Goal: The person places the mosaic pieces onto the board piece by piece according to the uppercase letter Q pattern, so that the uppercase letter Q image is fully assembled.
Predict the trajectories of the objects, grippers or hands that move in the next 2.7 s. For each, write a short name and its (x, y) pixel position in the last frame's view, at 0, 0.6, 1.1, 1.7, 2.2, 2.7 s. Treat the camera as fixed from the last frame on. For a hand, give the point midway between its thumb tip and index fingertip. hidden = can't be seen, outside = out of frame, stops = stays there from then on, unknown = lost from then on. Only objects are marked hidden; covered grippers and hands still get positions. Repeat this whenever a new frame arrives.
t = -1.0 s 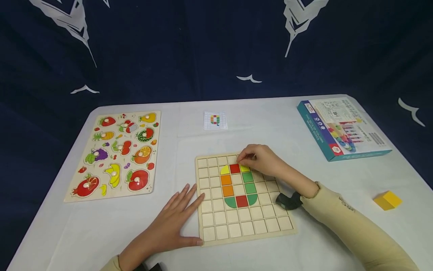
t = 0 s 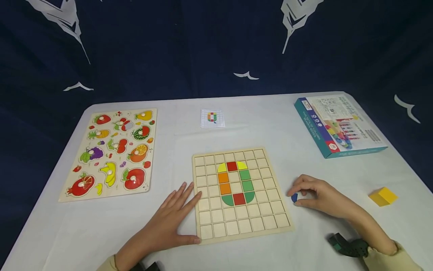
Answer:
blue semicircle mosaic piece: (294, 198) (297, 191) (297, 187) (289, 176) (259, 202) (253, 208)
right hand: (295, 201) (299, 194) (300, 187) (293, 176) (265, 202) (260, 209)

